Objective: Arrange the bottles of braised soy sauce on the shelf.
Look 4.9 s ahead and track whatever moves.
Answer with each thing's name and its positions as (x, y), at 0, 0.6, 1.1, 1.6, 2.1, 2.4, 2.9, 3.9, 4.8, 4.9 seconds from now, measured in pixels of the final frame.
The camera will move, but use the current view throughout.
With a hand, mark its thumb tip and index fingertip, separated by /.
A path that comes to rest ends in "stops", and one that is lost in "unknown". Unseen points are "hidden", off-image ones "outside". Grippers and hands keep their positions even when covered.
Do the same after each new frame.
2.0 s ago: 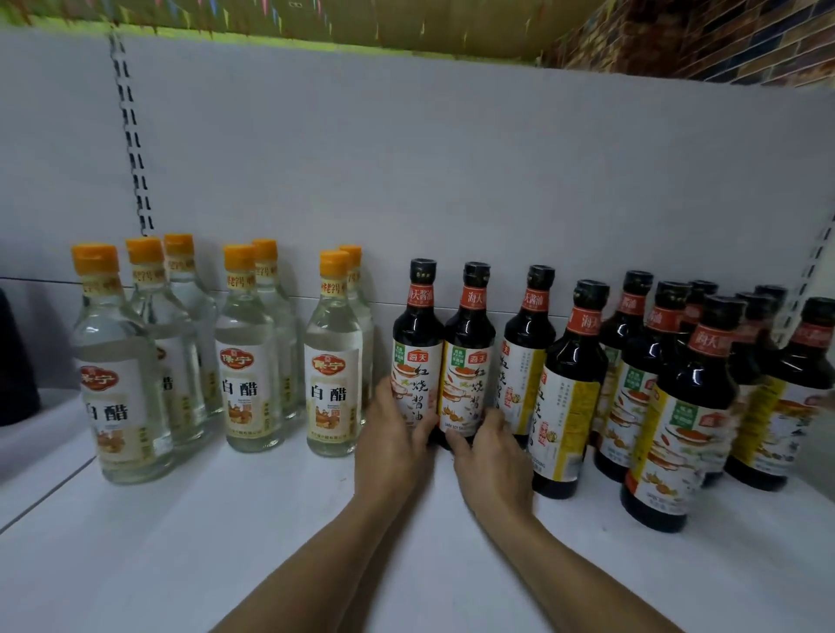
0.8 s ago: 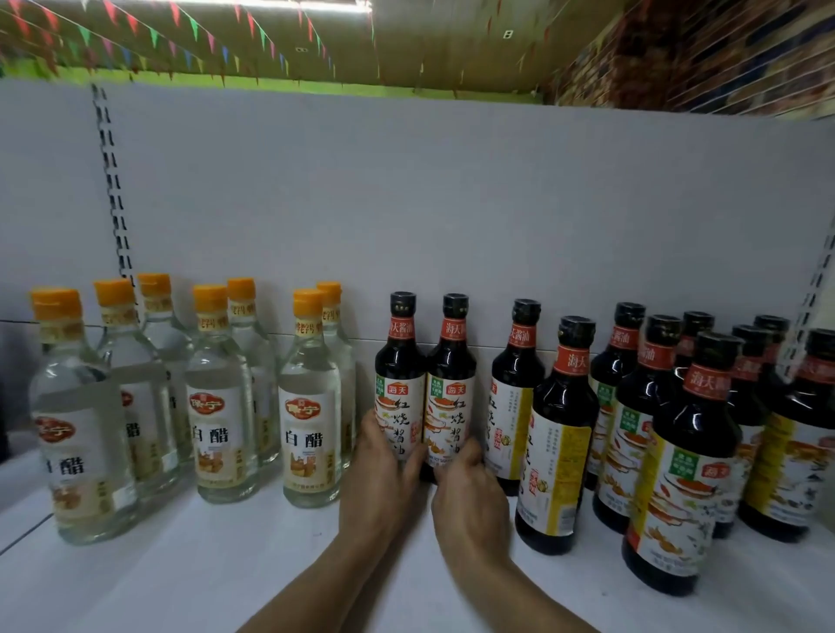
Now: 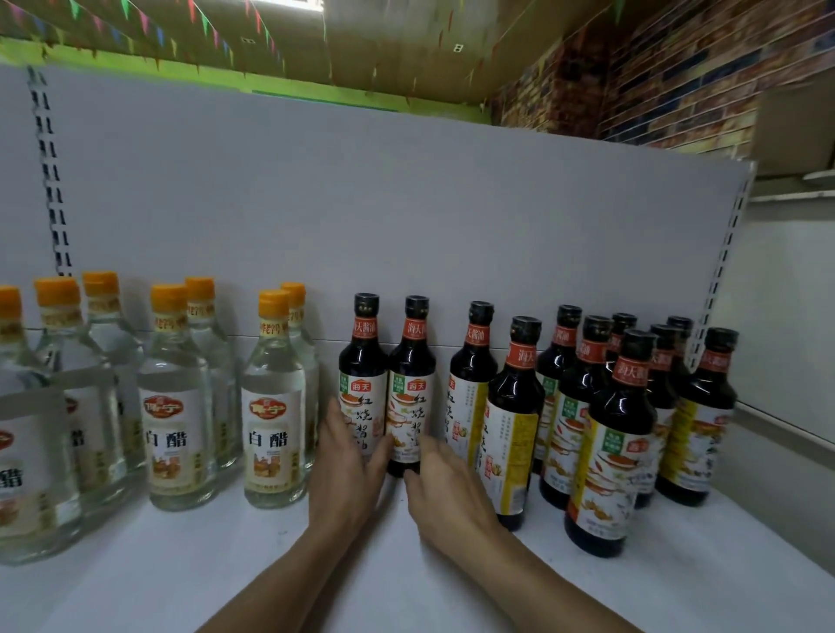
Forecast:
braised soy sauce bottle: (470, 389) (470, 389) (470, 389) (471, 391) (467, 395) (474, 388) (484, 388) (497, 383) (511, 408) (511, 408)
left hand: (392, 435)/(344, 395) (389, 407)/(350, 376) (425, 322)/(407, 281) (450, 304)/(446, 289) (477, 317)/(463, 310) (493, 317)/(464, 318) (499, 313)/(482, 302) (498, 327)/(487, 333) (530, 366)/(518, 361) (533, 363)/(521, 356)
right hand: (409, 462)/(414, 430) (418, 435)/(418, 409) (444, 345)/(438, 347) (463, 289)/(455, 293) (466, 310)/(481, 317) (481, 311)/(478, 311) (506, 311)/(483, 302) (497, 299)/(488, 289) (490, 317)/(521, 336) (492, 318)/(506, 327)

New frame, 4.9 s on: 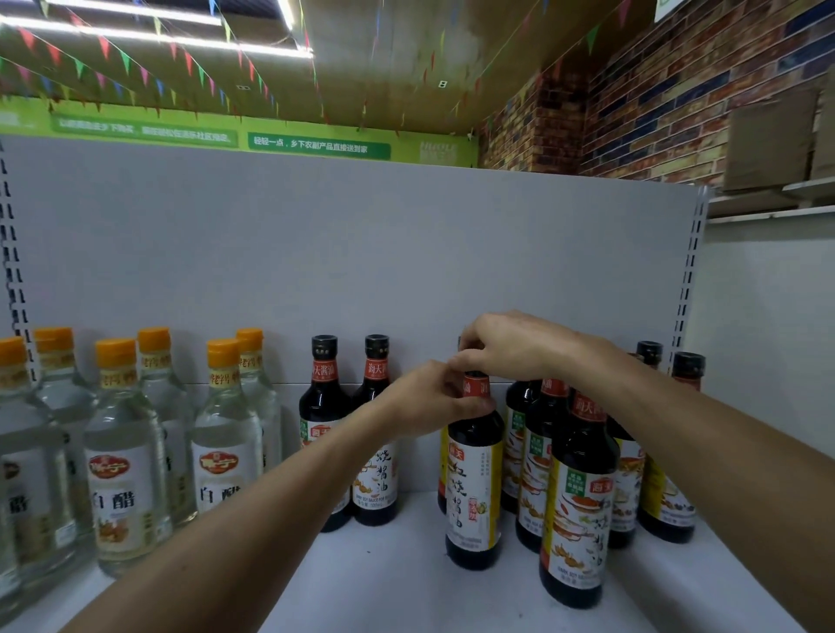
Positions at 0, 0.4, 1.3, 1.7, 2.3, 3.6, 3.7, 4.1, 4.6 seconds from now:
braised soy sauce bottle: (445, 450) (445, 450) (445, 450) (445, 450) (445, 450) (442, 434) stops
left hand: (491, 401)/(482, 392) (499, 401)/(478, 402) (502, 400)/(481, 397) (487, 402)/(464, 395) (434, 389)/(435, 380) (455, 387)/(452, 376) (455, 389)/(452, 377) (454, 383)/(454, 385) (441, 376)/(447, 375)
right hand: (447, 357)/(464, 364) (459, 355)/(456, 359) (476, 363)/(455, 353) (459, 372)/(447, 345) (438, 351)/(444, 337) (466, 340)/(458, 340) (465, 340)/(457, 340) (469, 342)/(463, 343) (440, 333)/(442, 327)

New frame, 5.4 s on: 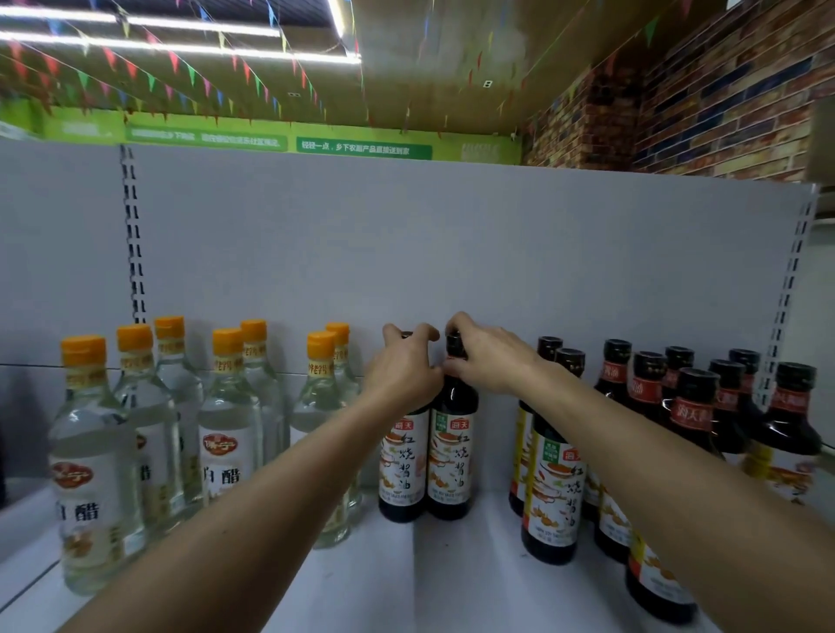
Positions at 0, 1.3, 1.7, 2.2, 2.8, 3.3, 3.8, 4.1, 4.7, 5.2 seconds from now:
braised soy sauce bottle: (404, 431) (439, 434) (425, 432) (448, 453) (470, 461) (471, 457) (473, 454) (481, 453) stops
braised soy sauce bottle: (451, 428) (486, 430) (470, 428) (481, 430) (468, 411) (458, 397) stops
left hand: (441, 364)/(432, 333) (455, 357)/(442, 341) (442, 356)/(430, 341) (474, 365)/(452, 347) (478, 383)/(471, 385) (491, 476)/(455, 406) (489, 538)/(471, 471) (491, 534)/(477, 467) (492, 530)/(467, 469) (495, 527)/(464, 463)
right hand: (442, 363)/(450, 330) (482, 363)/(483, 337) (466, 364)/(468, 334) (470, 361)/(463, 320) (458, 358)/(470, 348) (470, 433)/(486, 405) (466, 510)/(479, 490) (478, 509)/(490, 490) (483, 507)/(490, 485) (484, 512)/(490, 483)

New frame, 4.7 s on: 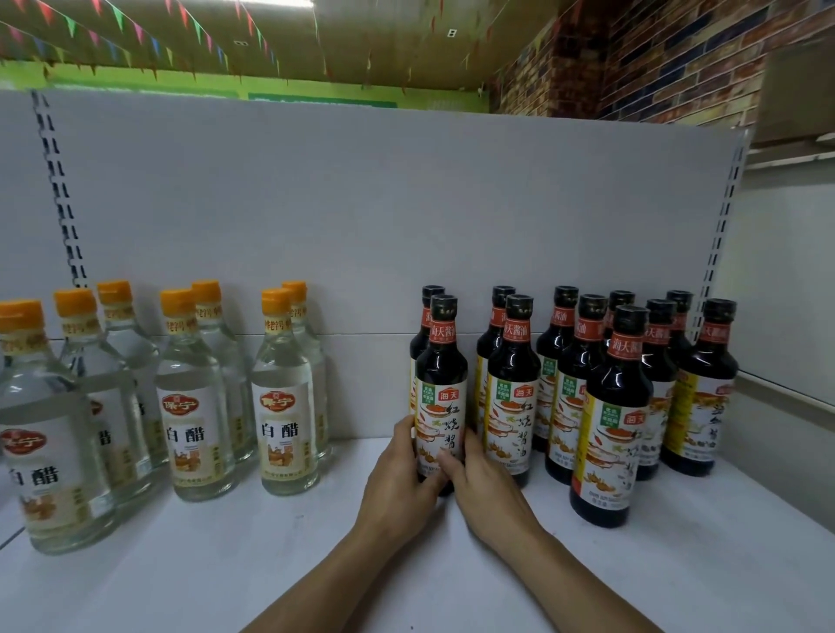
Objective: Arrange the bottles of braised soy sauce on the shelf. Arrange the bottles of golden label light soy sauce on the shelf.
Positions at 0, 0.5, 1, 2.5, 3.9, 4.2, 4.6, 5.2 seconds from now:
left hand: (450, 464)/(427, 413) (453, 462)/(424, 408) (454, 460)/(424, 406) outside/(230, 615) outside outside outside outside
right hand: (442, 446)/(449, 427) (443, 449)/(450, 425) (443, 452)/(450, 432) outside/(222, 626) outside outside outside outside

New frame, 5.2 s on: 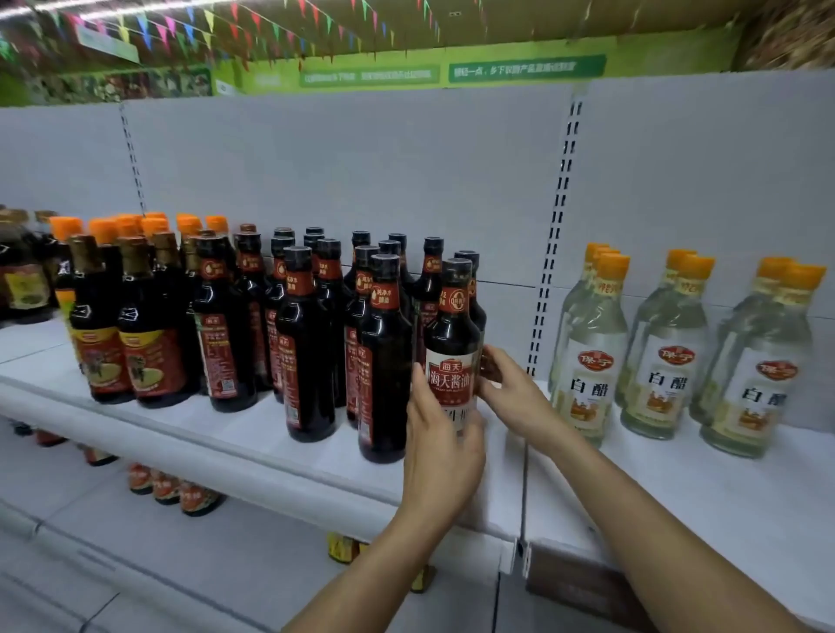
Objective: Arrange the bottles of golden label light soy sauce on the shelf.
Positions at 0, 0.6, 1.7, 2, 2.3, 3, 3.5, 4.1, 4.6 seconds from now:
golden label light soy sauce bottle: (451, 359) (449, 351) (474, 323) (476, 322) (476, 323) (479, 323) (486, 325) (511, 330) (512, 328)
golden label light soy sauce bottle: (474, 333) (485, 336) (512, 317) (513, 316) (515, 315) (516, 314) (514, 313) (501, 292) (501, 292)
left hand: (479, 404)/(416, 351) (473, 391)/(424, 347) (485, 357)/(447, 322) (485, 360)/(449, 328) (484, 370)/(447, 335) (485, 375)/(449, 336) (490, 379)/(462, 350) (503, 380)/(483, 350) (502, 378)/(488, 352)
right hand: (467, 374)/(470, 348) (484, 358)/(491, 337) (495, 360)/(528, 337) (497, 361)/(524, 347) (503, 362)/(522, 354) (502, 361)/(522, 353) (498, 388)/(512, 355) (499, 389)/(514, 368) (499, 386)/(516, 365)

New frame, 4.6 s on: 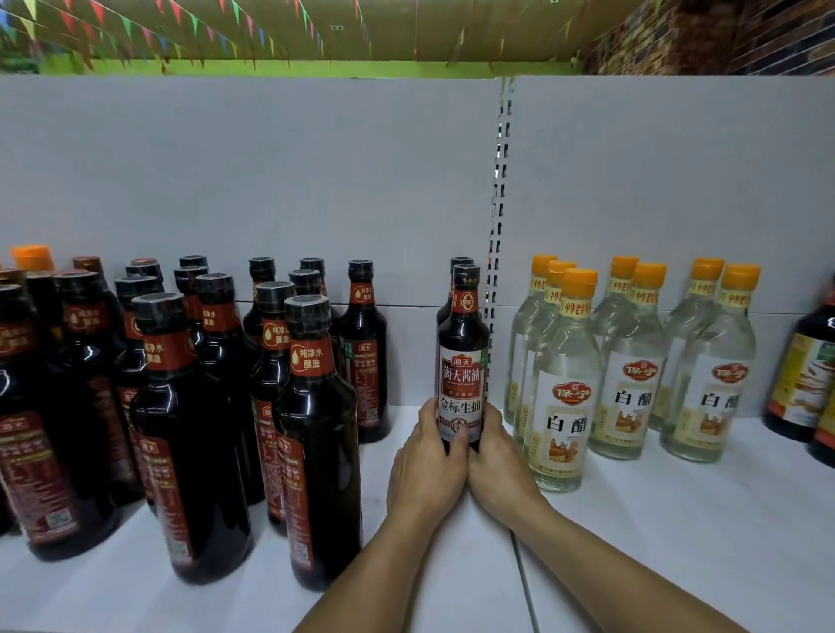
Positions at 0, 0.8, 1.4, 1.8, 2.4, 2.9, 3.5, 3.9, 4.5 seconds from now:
golden label light soy sauce bottle: (317, 446) (317, 446) (319, 444) (331, 435) (393, 424) (430, 412) (466, 392) (467, 386) (467, 384)
left hand: (462, 423)/(441, 392) (472, 422)/(441, 372) (314, 474)/(307, 456) (298, 467)/(290, 437) (388, 468)/(352, 434) (435, 462)/(411, 417) (491, 446)/(444, 419) (476, 448)/(454, 419) (473, 444)/(462, 406)
right hand: (458, 431)/(472, 401) (466, 447)/(465, 397) (358, 500)/(361, 430) (299, 509)/(349, 444) (393, 483)/(412, 425) (447, 475)/(452, 422) (453, 471)/(467, 418) (456, 459)/(469, 421) (448, 470)/(474, 433)

